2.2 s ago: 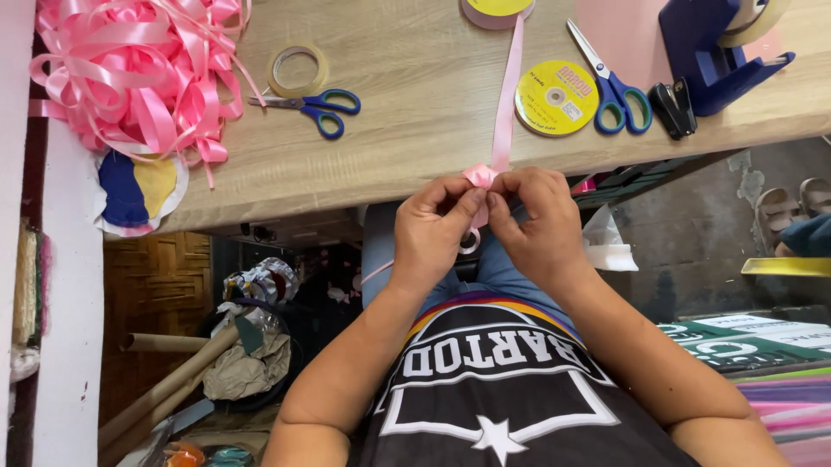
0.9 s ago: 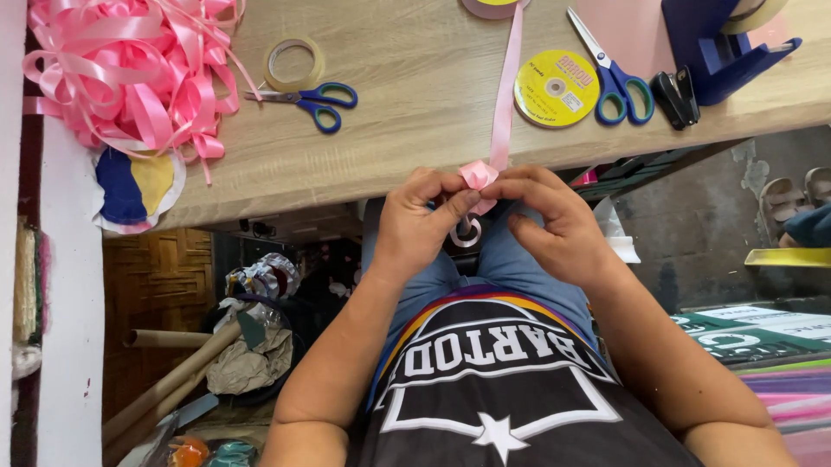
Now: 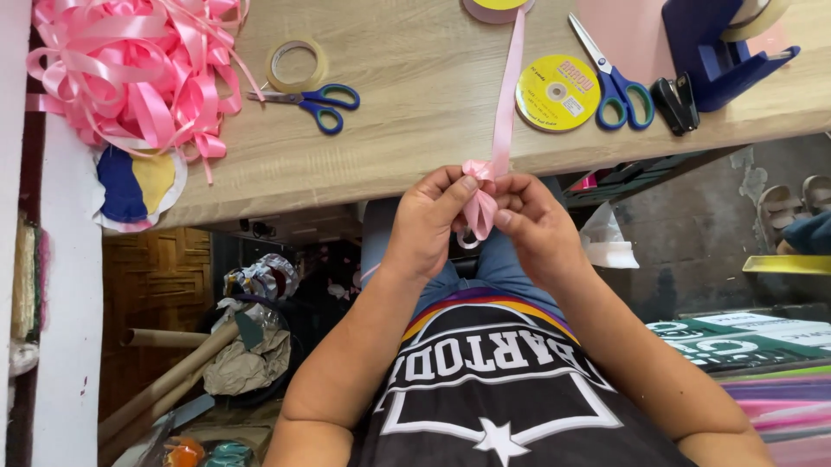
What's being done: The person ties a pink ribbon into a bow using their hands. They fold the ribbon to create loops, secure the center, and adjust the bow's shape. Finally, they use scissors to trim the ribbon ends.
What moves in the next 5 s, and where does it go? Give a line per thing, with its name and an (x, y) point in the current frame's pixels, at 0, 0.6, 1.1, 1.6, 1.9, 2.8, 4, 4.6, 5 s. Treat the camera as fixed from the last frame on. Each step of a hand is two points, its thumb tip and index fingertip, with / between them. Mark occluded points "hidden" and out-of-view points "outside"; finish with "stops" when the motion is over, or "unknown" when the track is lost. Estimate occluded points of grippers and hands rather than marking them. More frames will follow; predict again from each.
pink satin ribbon bow: (479, 192) (478, 200) (486, 213) (478, 202) (470, 193) (466, 184) (464, 184) (471, 189) (471, 188)
left hand: (475, 175)/(483, 177) (470, 202)/(469, 202) (479, 226)/(476, 216) (460, 203)/(468, 207) (461, 193)/(465, 196) (457, 185)/(455, 193) (457, 190)/(449, 192) (467, 201)/(460, 200) (461, 196)/(459, 201)
right hand: (493, 213)/(492, 183) (486, 206)/(482, 210) (500, 241)/(509, 232) (508, 169)/(508, 166) (475, 165)/(492, 164) (469, 188)/(477, 182) (467, 194)/(473, 185) (468, 201)/(483, 188) (474, 202)/(484, 198)

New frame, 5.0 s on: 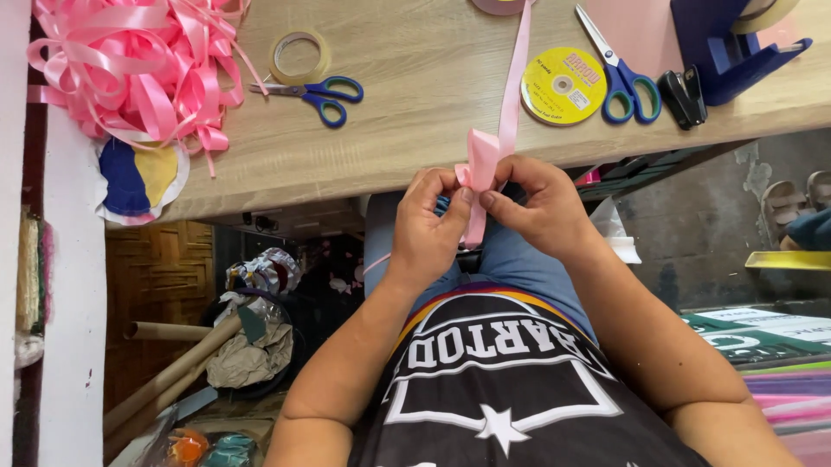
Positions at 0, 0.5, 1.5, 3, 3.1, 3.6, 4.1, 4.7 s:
right hand: (480, 195)/(490, 191) (477, 193)/(491, 190) (483, 188)/(499, 182) (497, 212)/(472, 197) (503, 213)/(478, 198) (504, 222)/(491, 201) (515, 211)/(491, 197) (485, 233)/(505, 223)

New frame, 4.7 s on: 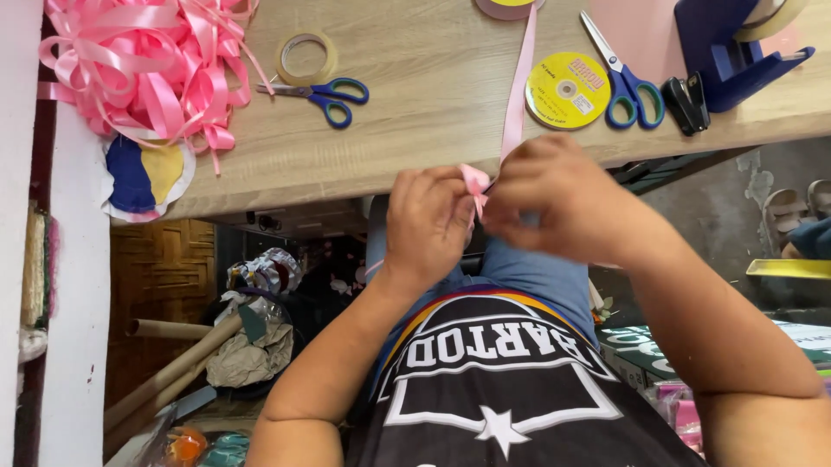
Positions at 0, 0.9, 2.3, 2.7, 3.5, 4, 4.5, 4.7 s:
pink satin ribbon bow: (476, 189) (468, 183) (443, 172) (365, 147) (463, 199) (464, 195) (465, 187) (466, 187)
left hand: (479, 196)/(470, 196) (477, 191)/(477, 192) (440, 170)/(441, 168) (357, 144)/(367, 142) (458, 193)/(465, 197) (462, 186)/(466, 190) (455, 181)/(458, 179) (453, 182)/(457, 182)
right hand: (488, 233)/(507, 223) (469, 178)/(453, 135) (486, 207)/(481, 205) (514, 250)/(508, 246) (495, 186)/(521, 160) (500, 194)/(496, 184) (498, 214)/(486, 202) (499, 214)/(488, 204)

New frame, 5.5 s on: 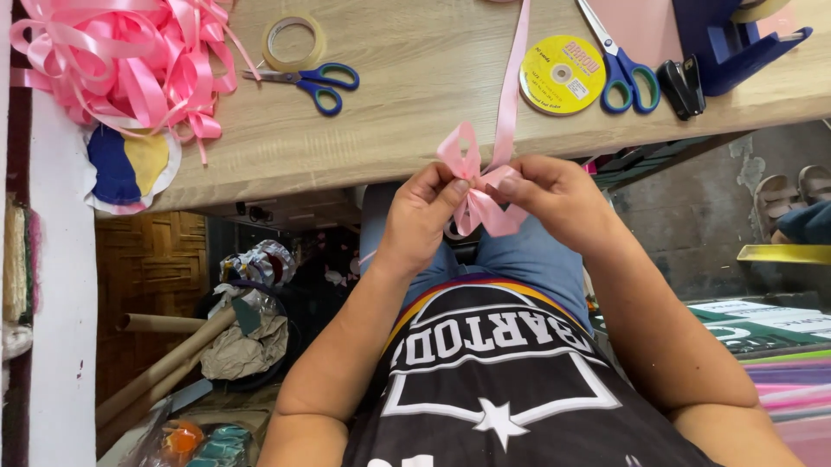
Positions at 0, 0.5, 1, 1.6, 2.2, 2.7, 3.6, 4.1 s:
pink satin ribbon bow: (473, 183) (473, 182) (471, 178) (456, 168) (459, 170) (472, 176) (458, 165) (463, 177)
left hand: (467, 179)/(466, 184) (465, 179)/(463, 180) (466, 177)/(463, 175) (445, 159)/(446, 162) (448, 163)/(449, 168) (461, 171)/(460, 177) stops
right hand: (497, 179)/(491, 188) (484, 185)/(486, 187) (491, 183)/(488, 193) (510, 192)/(504, 190) (507, 202)/(503, 205) (500, 185)/(496, 179) (472, 180)/(477, 166) (474, 185)/(475, 175)

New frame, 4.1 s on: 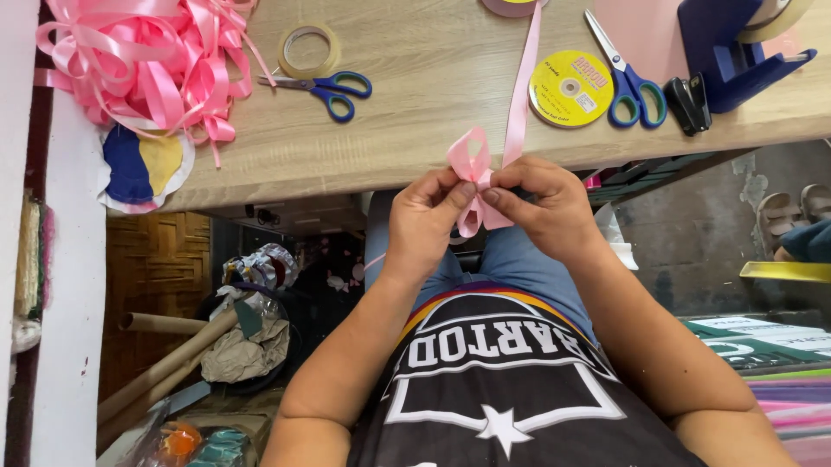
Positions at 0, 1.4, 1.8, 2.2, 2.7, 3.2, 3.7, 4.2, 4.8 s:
left hand: (469, 180)/(468, 185) (484, 189)/(487, 196) (478, 185)/(484, 189) (480, 186)/(484, 191) (482, 184)/(482, 195) (467, 182)/(464, 191) (467, 184)/(471, 186) (472, 197)/(463, 196) (472, 195)/(470, 191)
right hand: (485, 193)/(487, 183) (494, 197)/(503, 188) (489, 196)/(498, 187) (489, 193)/(497, 187) (491, 183)/(498, 187) (487, 202)/(479, 188) (507, 215)/(476, 194) (514, 219)/(482, 200) (516, 218)/(491, 192)

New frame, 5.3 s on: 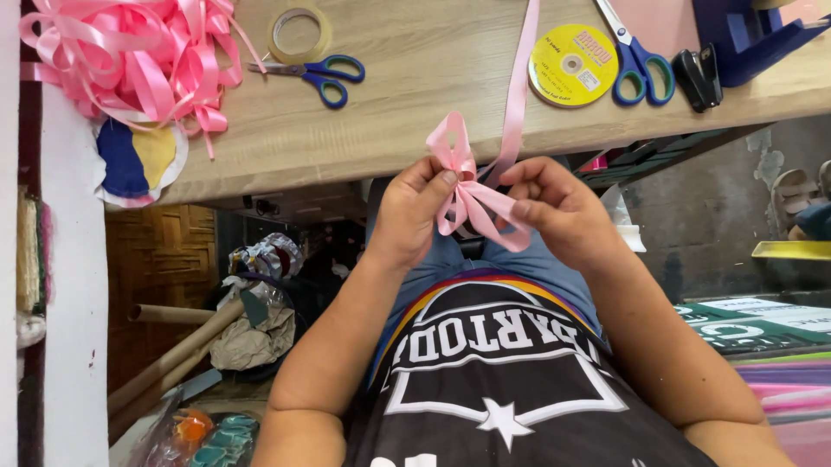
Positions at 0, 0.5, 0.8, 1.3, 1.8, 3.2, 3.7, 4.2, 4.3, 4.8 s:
pink satin ribbon bow: (464, 183) (460, 179) (466, 180) (468, 177) (471, 181) (470, 211) (466, 212) (465, 235) (462, 230) (473, 193)
left hand: (457, 172)/(459, 174) (455, 169)/(457, 171) (462, 176)/(466, 175) (470, 183)/(462, 179) (471, 186)/(464, 176) (461, 209)/(469, 207) (450, 210)/(456, 212) (460, 232)/(463, 236) (455, 228)/(467, 228) (468, 185)/(470, 188)
right hand: (513, 205)/(504, 173) (522, 220)/(507, 189) (489, 205)/(480, 186) (485, 200)/(475, 183) (496, 212)/(478, 186) (490, 214)/(469, 205) (483, 218)/(477, 218) (573, 194)/(601, 194) (631, 145)/(626, 164) (511, 129)/(528, 127)

